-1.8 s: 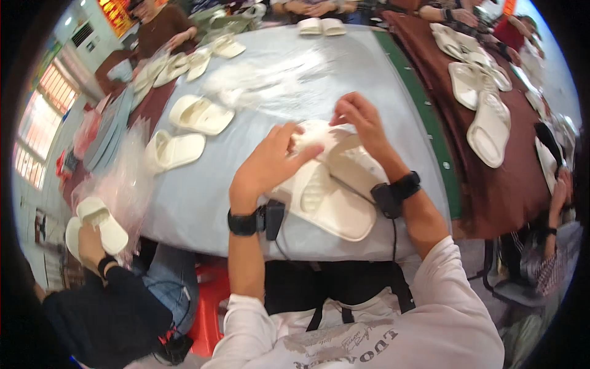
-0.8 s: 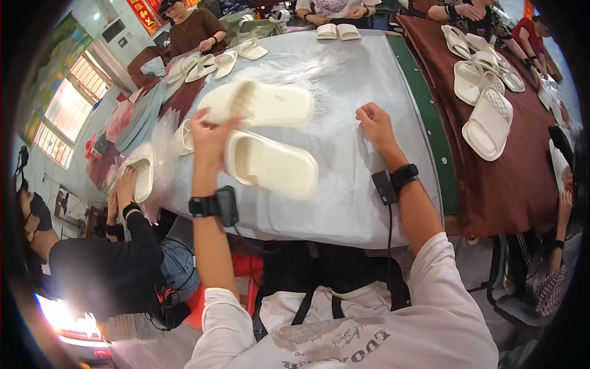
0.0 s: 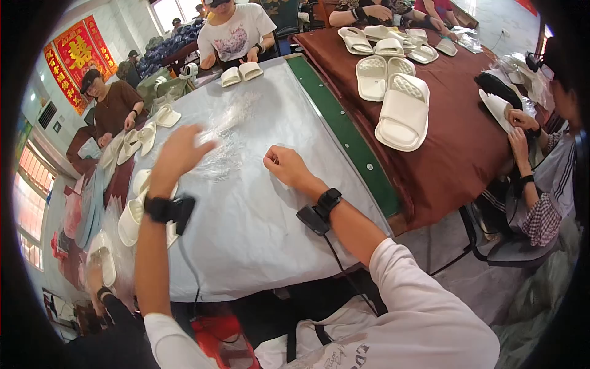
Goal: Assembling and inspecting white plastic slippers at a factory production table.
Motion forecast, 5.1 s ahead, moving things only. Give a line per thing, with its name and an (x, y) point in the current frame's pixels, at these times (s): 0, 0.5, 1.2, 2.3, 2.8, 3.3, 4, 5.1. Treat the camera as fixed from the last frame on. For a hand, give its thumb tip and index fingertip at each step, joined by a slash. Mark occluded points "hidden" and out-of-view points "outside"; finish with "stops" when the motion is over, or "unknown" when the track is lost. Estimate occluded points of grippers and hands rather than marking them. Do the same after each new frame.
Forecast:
white slipper with size sticker: (402, 115) (399, 117) (253, 153) (243, 225) (232, 222) (228, 218) stops
white slipper: (410, 90) (412, 93) (275, 134) (298, 160) (278, 200) (273, 205) (275, 205) (280, 202)
thin clear plastic tie: hidden hidden hidden hidden hidden hidden (239, 155) (285, 213)
left hand: (213, 148)/(200, 134) (415, 138)/(411, 97) (279, 177)/(257, 138) (234, 243)/(240, 238) (221, 222)/(230, 224) (236, 157)/(238, 154) (237, 160)/(239, 155) (282, 217)/(281, 211)
right hand: (268, 160)/(271, 161) (263, 162)/(266, 165) (312, 113)/(288, 114) (305, 135)/(292, 121) (275, 173)/(263, 168) (266, 157)/(264, 174) (264, 156)/(263, 173) (315, 113)/(303, 102)

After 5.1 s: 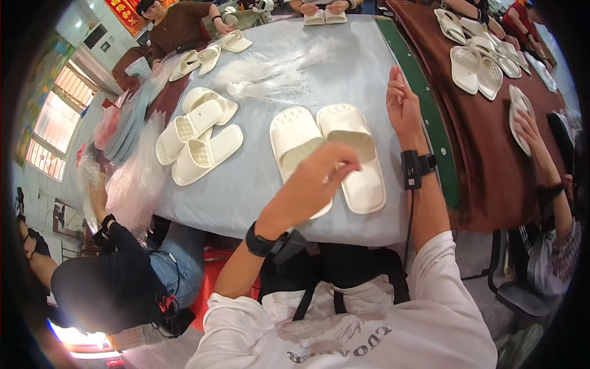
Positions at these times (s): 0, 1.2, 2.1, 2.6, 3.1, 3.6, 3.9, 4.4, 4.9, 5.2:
white slipper with size sticker: (299, 152) (297, 166) (298, 167) (297, 166) (304, 173) (308, 177) (307, 179) (309, 180) (311, 182) (314, 182)
thin clear plastic tie: (357, 168) (311, 158) (314, 147) (317, 152) (288, 132) (291, 131) (288, 132) (304, 113) (314, 111) (311, 115)
left hand: (351, 171)/(352, 165) (303, 165)/(301, 158) (310, 151)/(305, 147) (309, 148)/(304, 144) (286, 131)/(288, 129) (292, 139)/(299, 140) (290, 144)/(295, 144) (305, 104)/(299, 107) (316, 111)/(308, 110) (313, 112)/(308, 113)
right hand: (401, 79)/(391, 64) (341, 148)/(349, 150) (322, 155)/(329, 153) (319, 161)/(325, 160) (319, 158)/(319, 154) (312, 156)/(318, 151) (307, 157)/(315, 148) (308, 165)/(315, 151) (315, 176)/(319, 162) (290, 257)/(247, 249)

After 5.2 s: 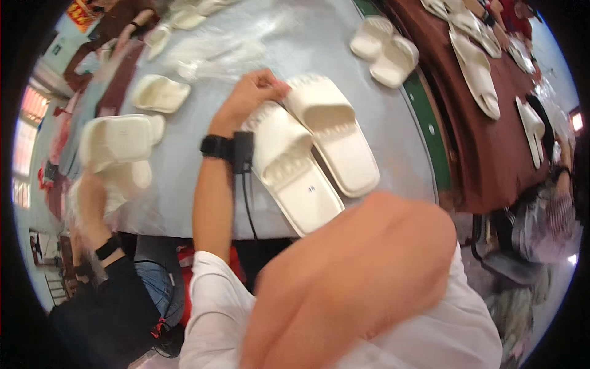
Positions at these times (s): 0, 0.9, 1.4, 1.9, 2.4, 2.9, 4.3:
thin clear plastic tie: (288, 89) (298, 83) (287, 89) (292, 92) (294, 86) (294, 90) (287, 74)
left hand: (290, 85)/(283, 87) (291, 86)/(286, 90) (287, 87)/(279, 91) (290, 90)/(282, 93) (299, 84)/(290, 86) (293, 92)/(284, 93) (271, 69)/(271, 69)
right hand: (337, 329)/(277, 339) (150, 331)/(120, 321) (142, 337)/(120, 334) (153, 357)/(129, 361) (294, 292)/(241, 241) unknown

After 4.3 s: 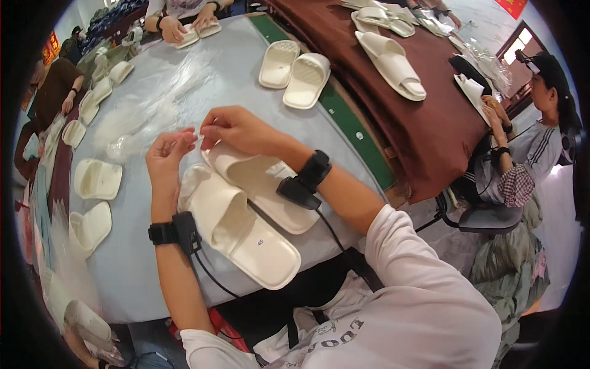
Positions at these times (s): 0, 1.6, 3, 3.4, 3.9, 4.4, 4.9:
thin clear plastic tie: (199, 135) (206, 134) (204, 134) (206, 135) (209, 133) stops
left hand: (183, 135)/(184, 134) (196, 136)/(193, 129) (196, 138)/(199, 132) (198, 136)/(201, 131) (203, 136)/(204, 129) (200, 134)/(202, 128) (204, 134)/(207, 131)
right hand: (203, 133)/(201, 137) (213, 135)/(214, 135) (210, 132)/(212, 135) (209, 132)/(210, 137) (211, 130)/(214, 134) stops

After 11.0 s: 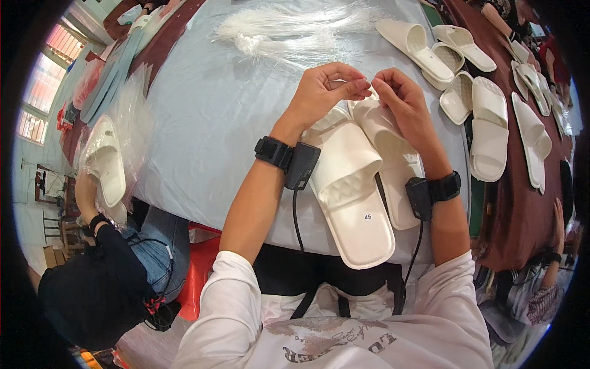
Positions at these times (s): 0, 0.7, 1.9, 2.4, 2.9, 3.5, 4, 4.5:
white slipper with size sticker: (351, 187) (351, 187) (351, 187) (351, 187) (351, 187) (347, 186) (214, 179) (193, 167)
white slipper: (391, 158) (391, 158) (391, 158) (391, 158) (391, 158) (402, 165) (261, 142) (232, 130)
left hand: (362, 83)/(363, 79) (361, 85)/(361, 82) (362, 86)/(364, 82) (356, 86)/(361, 81) (360, 89)/(362, 83) (394, 161)/(378, 91) (234, 122)/(226, 84) (213, 112)/(205, 70)
right hand: (376, 83)/(374, 86) (371, 84)/(369, 87) (372, 85)/(369, 87) (366, 87)/(366, 87) (370, 86)/(370, 90) (437, 90)/(440, 89) (518, 123)/(521, 124) (534, 132)/(533, 126)

